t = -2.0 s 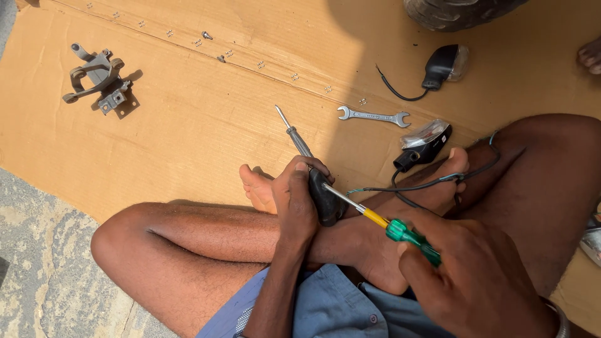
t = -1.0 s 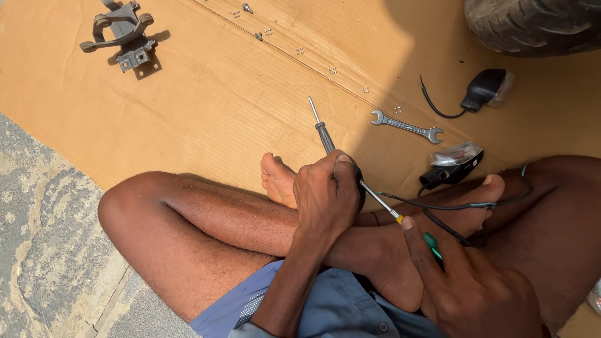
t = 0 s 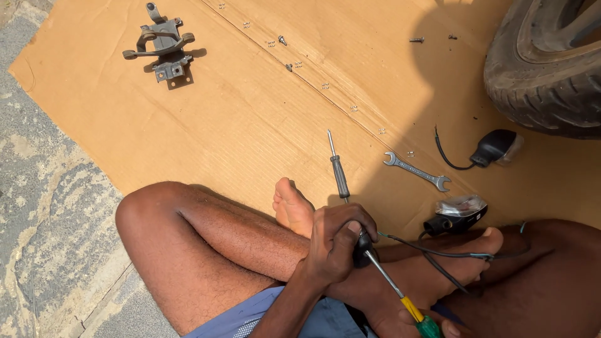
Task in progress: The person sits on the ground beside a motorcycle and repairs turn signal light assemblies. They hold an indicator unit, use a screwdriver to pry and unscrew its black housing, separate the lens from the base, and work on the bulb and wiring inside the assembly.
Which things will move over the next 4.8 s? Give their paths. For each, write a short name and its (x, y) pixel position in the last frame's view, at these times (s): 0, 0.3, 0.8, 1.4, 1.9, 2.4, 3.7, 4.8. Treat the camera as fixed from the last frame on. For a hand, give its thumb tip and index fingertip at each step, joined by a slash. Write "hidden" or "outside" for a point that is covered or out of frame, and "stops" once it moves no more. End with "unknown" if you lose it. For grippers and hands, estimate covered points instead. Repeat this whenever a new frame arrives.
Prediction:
green and yellow screwdriver: (410, 308) (404, 293) (403, 279) (436, 290) (435, 277) (431, 268) (426, 251) (416, 272)
black indicator housing with stalk, bulb and wire: (362, 248) (358, 234) (363, 229) (363, 242) (361, 233) (360, 236) (357, 230) (355, 237)
clear indicator lens: hidden hidden hidden (356, 231) (351, 221) (348, 218) (344, 203) (342, 205)
left hand: (357, 221)/(367, 234) (347, 206)/(360, 223) (350, 201)/(364, 219) (364, 241)/(367, 223) (359, 230)/(361, 219) (352, 225)/(358, 212) (346, 212)/(358, 205) (341, 218)/(360, 209)
right hand: (432, 317)/(406, 312) (434, 320)/(419, 308) (470, 327)/(465, 292) (468, 310)/(462, 308) (466, 301)/(477, 275) (455, 298)/(466, 271) (465, 283)/(458, 250) (439, 320)/(449, 280)

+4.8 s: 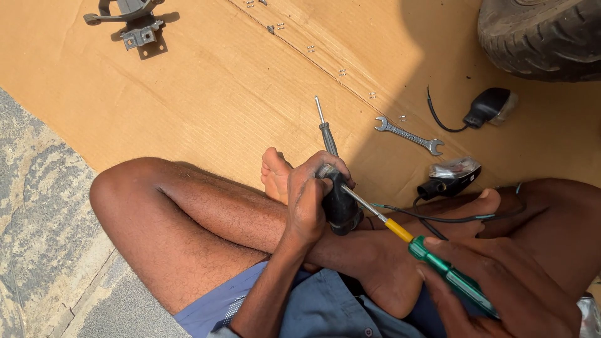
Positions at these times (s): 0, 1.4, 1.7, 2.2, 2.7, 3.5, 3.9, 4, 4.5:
green and yellow screwdriver: (402, 233) (415, 244) (415, 246) (426, 234) (418, 235) (435, 230) (423, 226) (423, 222) (426, 204)
black indicator housing with stalk, bulb and wire: (340, 204) (351, 206) (353, 204) (355, 201) (355, 197) (354, 205) (353, 199) (352, 197) (350, 193)
clear indicator lens: (326, 173) hidden hidden hidden hidden (347, 175) (343, 172) (341, 170) (337, 164)
left hand: (326, 186)/(345, 176) (331, 155)/(354, 186) (338, 156)/(357, 188) (345, 154)/(350, 181) (340, 151)/(348, 178) (343, 180)/(360, 178) (342, 175)/(356, 172) (341, 175)/(354, 172) (342, 166)/(353, 165)
right hand: (424, 278)/(433, 238) (436, 278)/(447, 245) (435, 274)/(446, 250) (438, 255)/(457, 230) (463, 270)/(454, 238) (465, 264)/(466, 233) (437, 248)/(444, 220) (440, 246)/(445, 220) (440, 227)/(447, 199)

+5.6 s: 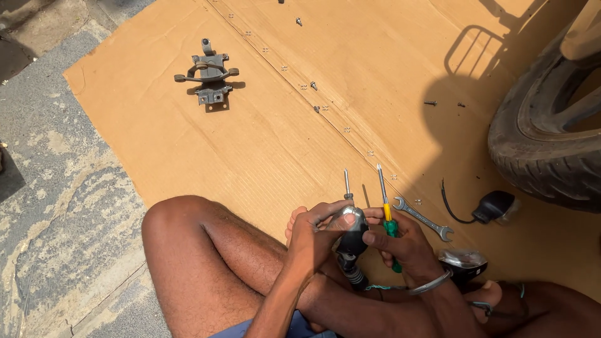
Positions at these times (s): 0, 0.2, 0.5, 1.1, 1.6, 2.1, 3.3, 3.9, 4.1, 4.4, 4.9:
green and yellow screwdriver: (388, 216) (377, 225) (373, 226) (389, 260) (387, 270) (385, 276) (412, 274) (412, 273) (408, 275) (406, 275) (434, 236)
black indicator housing with stalk, bulb and wire: (353, 239) (359, 235) (356, 236) (345, 231) (346, 237) (349, 239) (358, 245) (357, 246) (357, 247) (355, 244) (349, 228)
clear indicator lens: (350, 217) (356, 214) (355, 215) (341, 207) (344, 216) (348, 216) (358, 221) (357, 222) (357, 222) (355, 220) (346, 205)
left hand: (353, 215)/(349, 205) (357, 218)/(357, 207) (356, 215)/(361, 213) (339, 203)/(350, 202) (338, 208)/(351, 209) (346, 208)/(354, 212) (356, 213)/(364, 214) (355, 215)/(363, 213) (356, 214)/(363, 214) (352, 212)/(361, 212) (347, 203)/(349, 194)
right hand: (363, 236)/(363, 220) (353, 245)/(357, 238) (353, 240)/(356, 230) (405, 297)/(400, 259) (402, 303)/(396, 277) (401, 307)/(393, 284) (412, 296)/(435, 280) (419, 294)/(438, 284) (422, 293)/(432, 285) (409, 303)/(435, 278) (426, 266)/(442, 255)

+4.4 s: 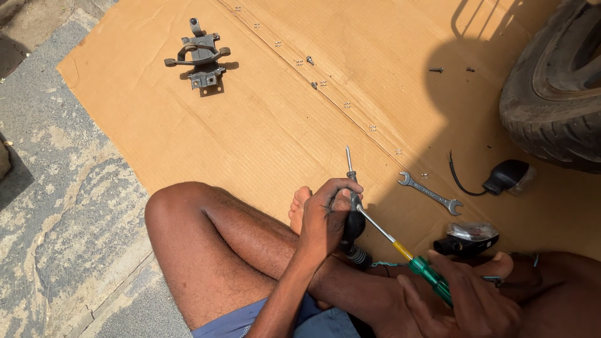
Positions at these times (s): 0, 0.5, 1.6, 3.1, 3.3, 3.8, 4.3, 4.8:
green and yellow screwdriver: (405, 253) (436, 212) (354, 172) (340, 165) (335, 155) (341, 164) (341, 172) (341, 172)
black indicator housing with stalk, bulb and wire: (354, 223) (349, 208) (355, 201) (358, 190) (366, 193) (364, 183) (353, 172) (360, 172)
clear indicator lens: (353, 200) (344, 185) (346, 189) (329, 175) (330, 176) (330, 177) (323, 176) (332, 180)
left hand: (350, 191)/(360, 192) (344, 183)/(347, 174) (349, 177)/(352, 170) (339, 184)/(327, 168) (335, 181)/(328, 168) (331, 182)/(327, 166) (321, 175)/(319, 158) (324, 175)/(324, 160)
right hand: (411, 280)/(437, 254) (431, 242)/(448, 231) (354, 207)/(353, 185) (361, 213)/(363, 180) (365, 212)/(362, 192) (366, 203)/(359, 187) (360, 193)/(375, 171) (347, 197)/(346, 177)

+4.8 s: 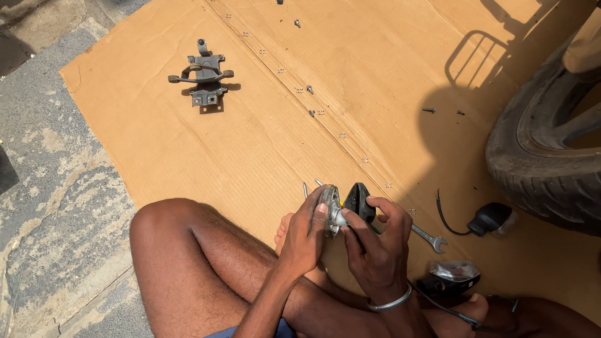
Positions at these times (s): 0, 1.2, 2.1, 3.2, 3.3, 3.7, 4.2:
black indicator housing with stalk, bulb and wire: (360, 205) (350, 224) (353, 221) (356, 215) (357, 213) (362, 206) (360, 205)
clear indicator lens: (330, 208) (336, 244) (356, 251) (324, 218) (315, 216) (303, 167) (298, 157)
left hand: (322, 203)/(324, 187) (332, 219)/(325, 243) (353, 266)/(357, 237) (330, 212)/(324, 208) (315, 198)/(312, 198) (312, 164)/(297, 166) (312, 166)/(296, 158)
right hand: (344, 229)/(345, 209) (348, 250)/(346, 229) (356, 264)/(350, 268) (358, 246)/(352, 230) (355, 245)/(349, 230) (358, 234)/(353, 221) (356, 229)/(353, 218)

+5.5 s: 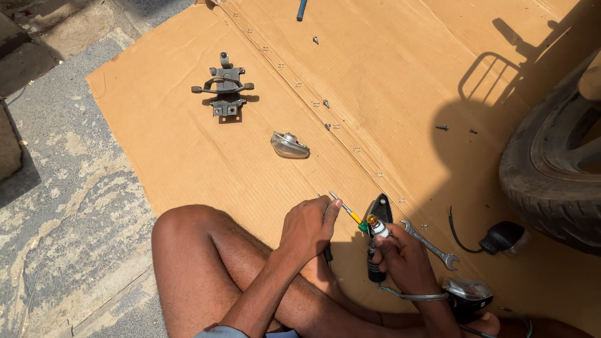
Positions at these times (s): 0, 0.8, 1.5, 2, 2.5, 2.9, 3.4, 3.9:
black indicator housing with stalk, bulb and wire: (378, 218) (396, 216) (400, 218) (398, 222) (391, 214) stops
complete black turn signal with clear lens: (467, 298) (467, 298) (494, 288) (478, 281) (450, 275) (447, 270) (453, 272) (434, 279)
left hand: (342, 206)/(330, 224) (398, 227)/(400, 209) (387, 219)/(386, 197) (382, 229)/(396, 221) (446, 297)/(442, 259) (433, 287)/(444, 249) (435, 297)/(441, 256) (358, 221)/(354, 197)
right hand: (375, 241)/(371, 237) (417, 239)/(418, 219) (489, 307)/(496, 274) (472, 303)/(469, 259) (462, 284)/(466, 251) (460, 275)/(458, 248) (476, 277)/(460, 244) (427, 265)/(450, 254)

